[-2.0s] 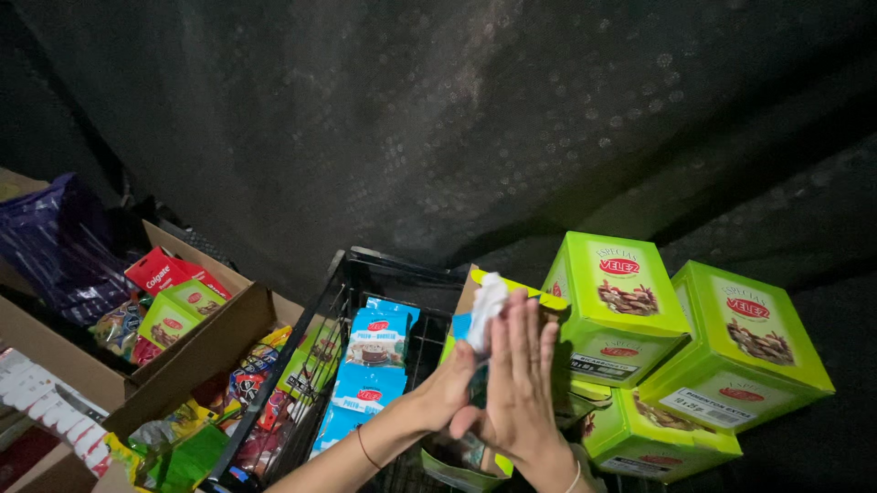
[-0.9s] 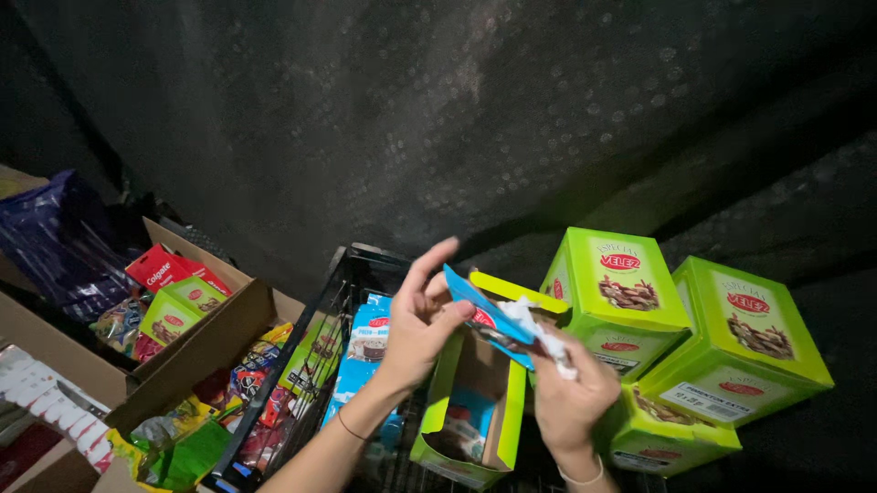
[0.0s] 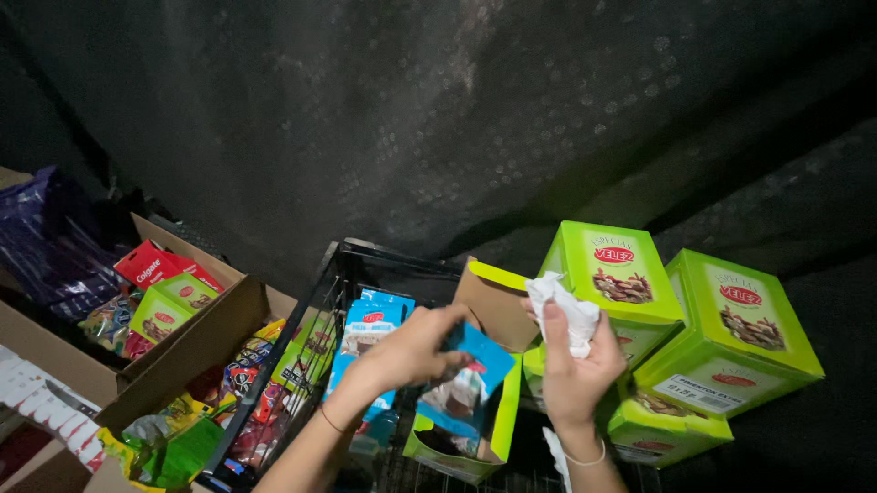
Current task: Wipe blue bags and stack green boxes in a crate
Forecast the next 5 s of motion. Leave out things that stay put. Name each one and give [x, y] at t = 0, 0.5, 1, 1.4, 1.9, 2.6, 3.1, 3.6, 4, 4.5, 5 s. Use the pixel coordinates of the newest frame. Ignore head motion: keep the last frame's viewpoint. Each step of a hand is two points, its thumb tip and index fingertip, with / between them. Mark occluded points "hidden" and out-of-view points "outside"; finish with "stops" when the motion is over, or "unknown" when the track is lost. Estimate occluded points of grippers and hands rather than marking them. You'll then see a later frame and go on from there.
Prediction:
crumpled white wipe: [563, 312] [520, 320] [510, 320] [510, 315] [499, 321] [514, 312] [483, 311] [464, 271] [479, 265] [438, 307] [416, 354]
blue baking powder bag: [466, 381] [471, 421] stops
blue baking powder bag: [370, 329] [370, 329] [370, 329] [387, 325] [395, 324] [435, 282] [469, 314] [468, 313] [467, 322] [445, 299] [436, 297]
left hand: [473, 373]/[485, 340] [454, 410]/[476, 409] [462, 382]/[486, 381] [363, 313]/[374, 296] [386, 325]/[367, 288] [431, 275]/[425, 265] [455, 290]/[476, 259] [445, 291]/[490, 282] [449, 294]/[490, 304] [394, 266]/[437, 236] [379, 258]/[428, 233]
right hand: [547, 316]/[556, 304] [512, 330]/[521, 326] [502, 328]/[510, 327] [501, 325]/[510, 327] [489, 334]/[498, 321] [514, 327]/[517, 317] [502, 330]/[494, 313] [448, 384]/[467, 295] [453, 381]/[478, 290] [441, 395]/[435, 316] [447, 367]/[422, 360]

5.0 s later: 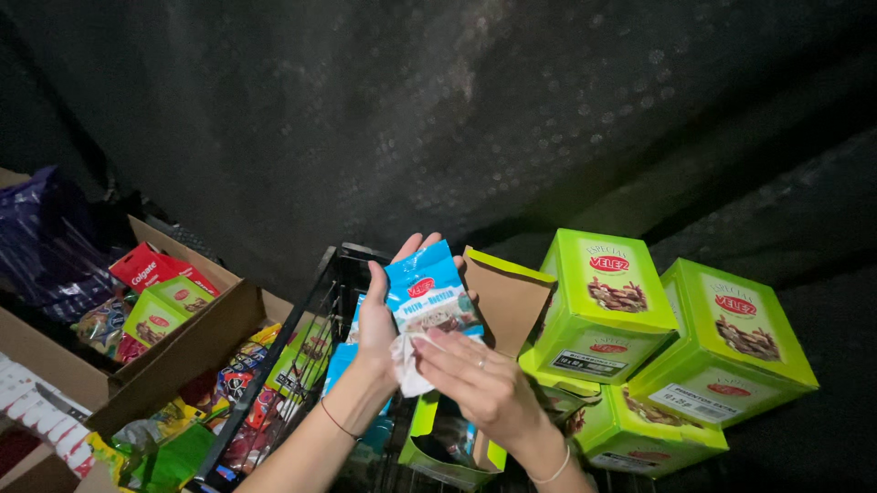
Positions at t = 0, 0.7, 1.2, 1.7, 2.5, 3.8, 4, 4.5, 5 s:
crumpled white wipe: [411, 362] [490, 338] [527, 321] [424, 360] [471, 310] [478, 278] [469, 293] [495, 350] [542, 331]
blue baking powder bag: [432, 304] [432, 307] [492, 307] [430, 293] [426, 300] [450, 312] [439, 304] [481, 320] [503, 351]
left hand: [376, 265]/[425, 241] [368, 273]/[414, 243] [470, 318]/[463, 264] [377, 278]/[472, 283] [369, 279]/[455, 278] [403, 285]/[462, 260] [392, 276]/[447, 246] [453, 328]/[464, 265] [483, 327]/[480, 296]
right hand: [442, 375]/[417, 368] [493, 339]/[479, 351] [520, 339]/[539, 334] [442, 377]/[426, 366] [502, 339]/[484, 320] [432, 380]/[468, 304] [477, 354]/[460, 321] [450, 372]/[474, 333] [507, 336]/[524, 298]

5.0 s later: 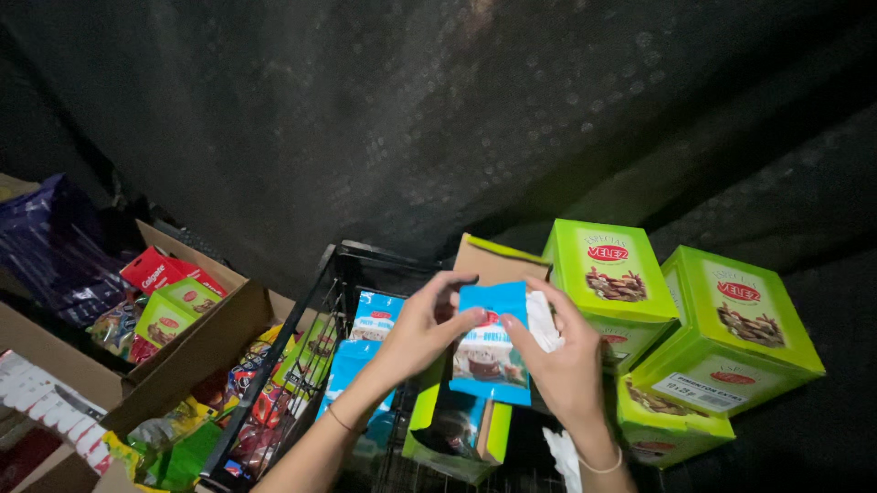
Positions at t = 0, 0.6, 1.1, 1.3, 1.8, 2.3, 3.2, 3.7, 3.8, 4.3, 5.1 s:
crumpled white wipe: [541, 322] [469, 376] [478, 356] [482, 348] [493, 325] [474, 334] [498, 327] [502, 314] [509, 315] [534, 283] [464, 295]
blue baking powder bag: [491, 342] [448, 406] [461, 424] [453, 422] stops
blue baking powder bag: [374, 320] [374, 320] [374, 320] [374, 320] [374, 320] [374, 330] [403, 360] [435, 347] [443, 341] [456, 315] [433, 314]
left hand: [482, 320]/[479, 289] [463, 314]/[474, 310] [453, 318]/[470, 313] [451, 317]/[467, 310] [393, 347]/[395, 347] [382, 354]/[381, 356] [441, 323]/[446, 320] [473, 313]/[467, 298] [474, 309]/[467, 281] [451, 286]/[469, 263] [417, 283]/[471, 257]
right hand: [506, 328]/[523, 289] [454, 404]/[463, 373] [483, 414]/[481, 409] [465, 397]/[471, 405] [471, 344]/[475, 310] [487, 342]/[496, 300] [514, 338]/[499, 339] [477, 334]/[475, 312] [484, 330]/[483, 316] [527, 317]/[540, 291] [448, 351]/[446, 307]

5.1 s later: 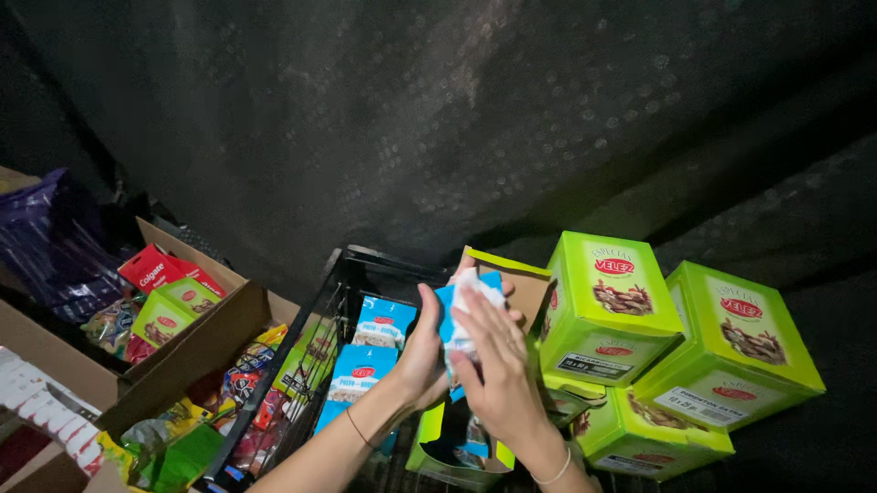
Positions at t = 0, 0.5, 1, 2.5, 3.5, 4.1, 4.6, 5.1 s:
crumpled white wipe: [470, 304] [463, 312] [461, 319] [484, 328] [517, 361] [469, 334] [428, 358] [475, 320]
blue baking powder bag: [466, 329] [462, 326] [453, 320] [444, 288] [477, 298] [438, 301] [454, 305] [469, 333]
left hand: [424, 290]/[478, 266] [420, 287]/[467, 258] [404, 280]/[450, 252] [407, 274]/[461, 273] [448, 319]/[482, 277] [391, 278]/[443, 248] [377, 286]/[485, 276] [449, 314]/[499, 305]
right hand: [453, 359]/[452, 316] [462, 354]/[461, 309] [464, 353]/[453, 318] [497, 356]/[474, 344] [494, 348]/[506, 335] [477, 360]/[461, 343] [457, 387]/[422, 352] [443, 406]/[476, 304]

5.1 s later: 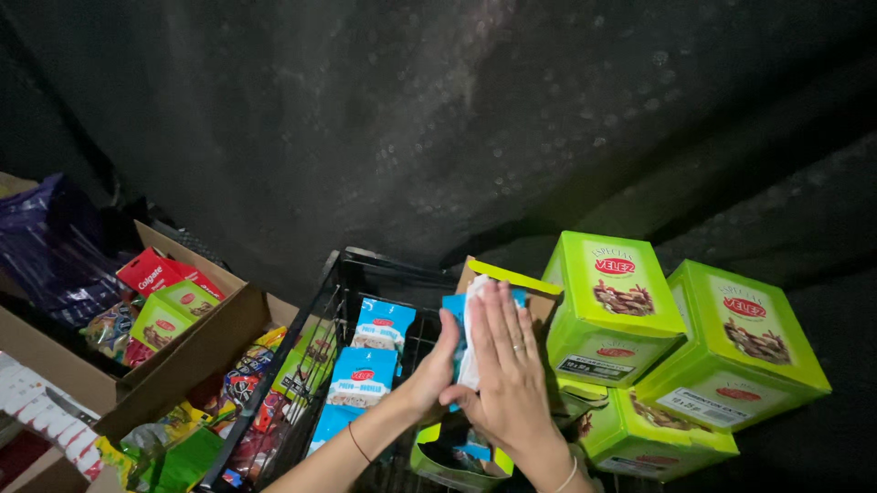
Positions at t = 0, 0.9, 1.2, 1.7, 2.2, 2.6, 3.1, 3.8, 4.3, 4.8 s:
crumpled white wipe: [476, 322] [484, 364] [501, 359] [538, 361] [508, 369] [486, 375] [489, 359] [510, 373] [539, 343] [462, 305]
blue baking powder bag: [469, 336] [463, 323] [499, 361] [506, 377] [466, 426] [465, 438] stops
blue baking powder bag: [332, 426] [332, 426] [332, 426] [332, 426] [332, 426] [332, 426] [334, 452] [478, 324] [467, 309] [485, 323]
left hand: [449, 316]/[499, 307] [415, 301]/[462, 260] [433, 330]/[478, 273] [436, 288]/[453, 279] [433, 286]/[439, 275] [401, 426]/[386, 425] [375, 437]/[395, 410] [476, 291]/[466, 286] [453, 277]/[482, 283] [440, 289]/[502, 313]
right hand: [443, 410]/[476, 307] [477, 374]/[482, 357] [503, 364]/[492, 322] [515, 354]/[514, 323] [473, 409]/[468, 380] [480, 376]/[480, 379] [468, 354]/[468, 348] [488, 342]/[481, 330] [549, 353]/[559, 323] [464, 359]/[449, 329]

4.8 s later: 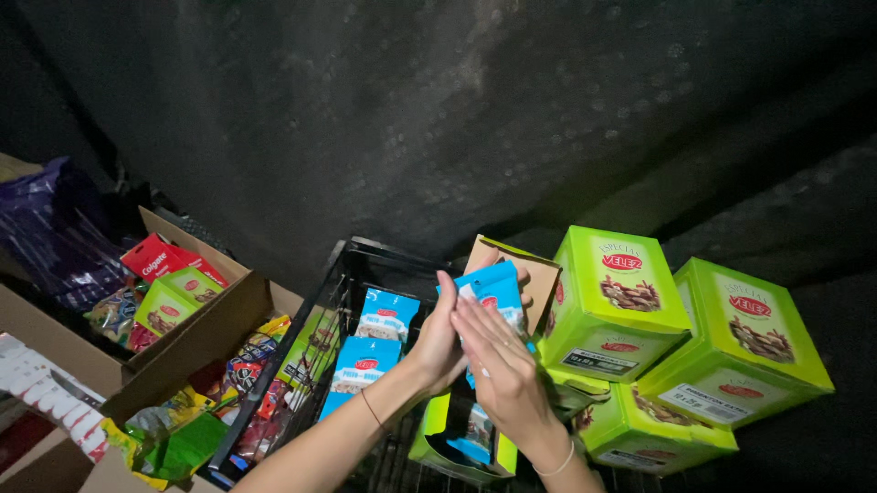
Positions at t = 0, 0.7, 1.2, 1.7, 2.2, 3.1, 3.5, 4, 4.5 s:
crumpled white wipe: [467, 297] [461, 287] [445, 300] [442, 301] [433, 315] [527, 328] [541, 352] [469, 379] [503, 273]
blue baking powder bag: [493, 315] [494, 307] [480, 300] [478, 299] [473, 300] [456, 298] [494, 303] [472, 308] [476, 332]
left hand: [445, 281]/[506, 306] [439, 276]/[489, 252] [424, 266]/[475, 240] [420, 261]/[472, 236] [418, 257]/[472, 240] [397, 254]/[452, 272] [460, 282]/[463, 273] [430, 285]/[480, 251] [441, 291]/[512, 291]
right hand: [469, 351]/[455, 321] [461, 363]/[449, 316] [446, 369]/[437, 320] [434, 384]/[428, 329] [460, 374]/[420, 346] [530, 342]/[521, 313] [507, 343]/[528, 317] [445, 372]/[447, 329] [458, 377]/[495, 285]

